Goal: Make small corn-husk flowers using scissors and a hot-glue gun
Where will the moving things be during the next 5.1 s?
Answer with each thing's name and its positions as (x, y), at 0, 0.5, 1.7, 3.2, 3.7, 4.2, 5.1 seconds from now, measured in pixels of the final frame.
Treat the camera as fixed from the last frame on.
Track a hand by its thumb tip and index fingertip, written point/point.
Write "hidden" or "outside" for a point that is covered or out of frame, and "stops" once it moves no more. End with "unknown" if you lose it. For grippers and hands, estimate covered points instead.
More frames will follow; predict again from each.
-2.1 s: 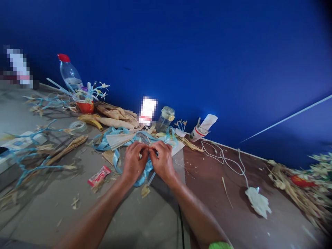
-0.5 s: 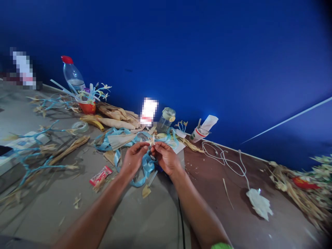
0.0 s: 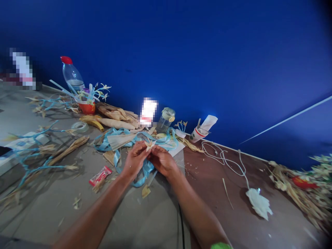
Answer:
right hand: (150, 149)/(151, 150) (157, 145)/(156, 146) (157, 147)/(157, 150) (158, 149)/(157, 152) (157, 149)/(157, 152) (162, 144)/(159, 145) (159, 147)/(160, 148)

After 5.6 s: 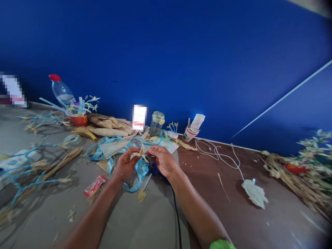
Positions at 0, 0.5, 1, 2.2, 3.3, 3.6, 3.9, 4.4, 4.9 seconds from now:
right hand: (148, 150)/(149, 152) (146, 154)/(146, 155) (145, 153)/(144, 156) (152, 151)/(150, 156) (153, 145)/(156, 154) (144, 151)/(143, 154) (144, 151)/(144, 155) (147, 153)/(145, 156) (147, 152)/(145, 156)

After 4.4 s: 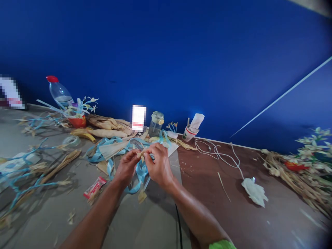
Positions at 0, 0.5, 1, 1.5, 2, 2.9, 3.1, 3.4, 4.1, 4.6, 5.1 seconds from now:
small corn-husk flower: (141, 154) (141, 155) (140, 155) (129, 148) (134, 149) (134, 151) (132, 149) (132, 149) (127, 147) stops
black-handled scissors: (146, 158) (146, 158) (146, 158) (146, 158) (146, 158) (146, 158) (146, 158) (146, 158) (141, 153) (146, 152) (150, 166)
left hand: (141, 156)/(140, 153) (141, 156)/(141, 154) (141, 155)/(137, 154) (131, 149)/(128, 150) (135, 152)/(132, 152) (135, 155)/(134, 152) (134, 153)/(132, 152) (134, 153)/(131, 150) (130, 151)/(128, 152) stops
right hand: (146, 153)/(144, 157) (147, 153)/(145, 157) (146, 158)/(144, 157) (147, 152)/(144, 152) (144, 154)/(139, 148) (147, 152)/(145, 150) (154, 155)/(152, 153) (165, 170)/(164, 168) (148, 158)/(147, 155) (147, 157)/(149, 150) (159, 171)/(156, 168)

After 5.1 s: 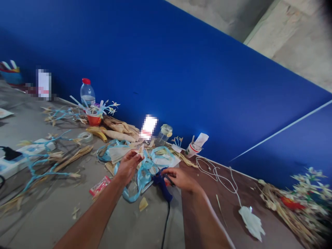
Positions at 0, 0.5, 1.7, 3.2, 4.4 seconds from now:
right hand: (164, 180)/(160, 177) (158, 178)/(155, 168) (161, 177)/(153, 166) (155, 181)/(149, 173) (156, 177)/(153, 169)

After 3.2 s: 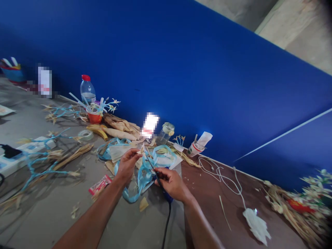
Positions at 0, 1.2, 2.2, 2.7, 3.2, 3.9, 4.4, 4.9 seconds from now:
black-handled scissors: (155, 171) (157, 170) (153, 173) (154, 173) (154, 173) (153, 171) (159, 166) (147, 172)
right hand: (155, 182)/(150, 172) (156, 178)/(154, 168) (157, 182)/(150, 172) (158, 183)/(151, 172) (157, 182)/(150, 172) (158, 181)/(150, 171) (159, 173)/(159, 165) (147, 176)/(150, 171)

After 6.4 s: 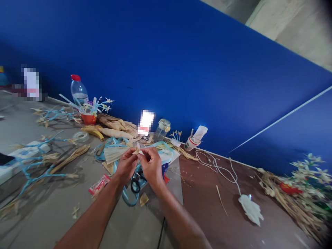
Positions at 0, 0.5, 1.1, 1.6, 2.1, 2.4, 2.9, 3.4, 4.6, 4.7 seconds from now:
small corn-husk flower: (139, 150) (141, 150) (140, 150) (135, 149) (130, 145) (130, 144) (130, 144) (132, 145) (141, 150) (143, 151)
left hand: (140, 154)/(137, 151) (141, 153)/(140, 150) (139, 154)/(139, 153) (136, 152)/(134, 153) (131, 148)/(129, 150) (129, 146)/(128, 151) (132, 149)/(129, 150) (133, 149)/(130, 151) (140, 153)/(139, 153) (142, 154)/(141, 154)
right hand: (141, 154)/(139, 153) (144, 153)/(143, 154) (142, 154)/(143, 156) (144, 154)/(146, 150) (153, 154)/(150, 155) (155, 152)/(152, 154) (153, 148)/(151, 149) (152, 150)/(149, 151) (149, 149)/(149, 146) (150, 150)/(149, 145)

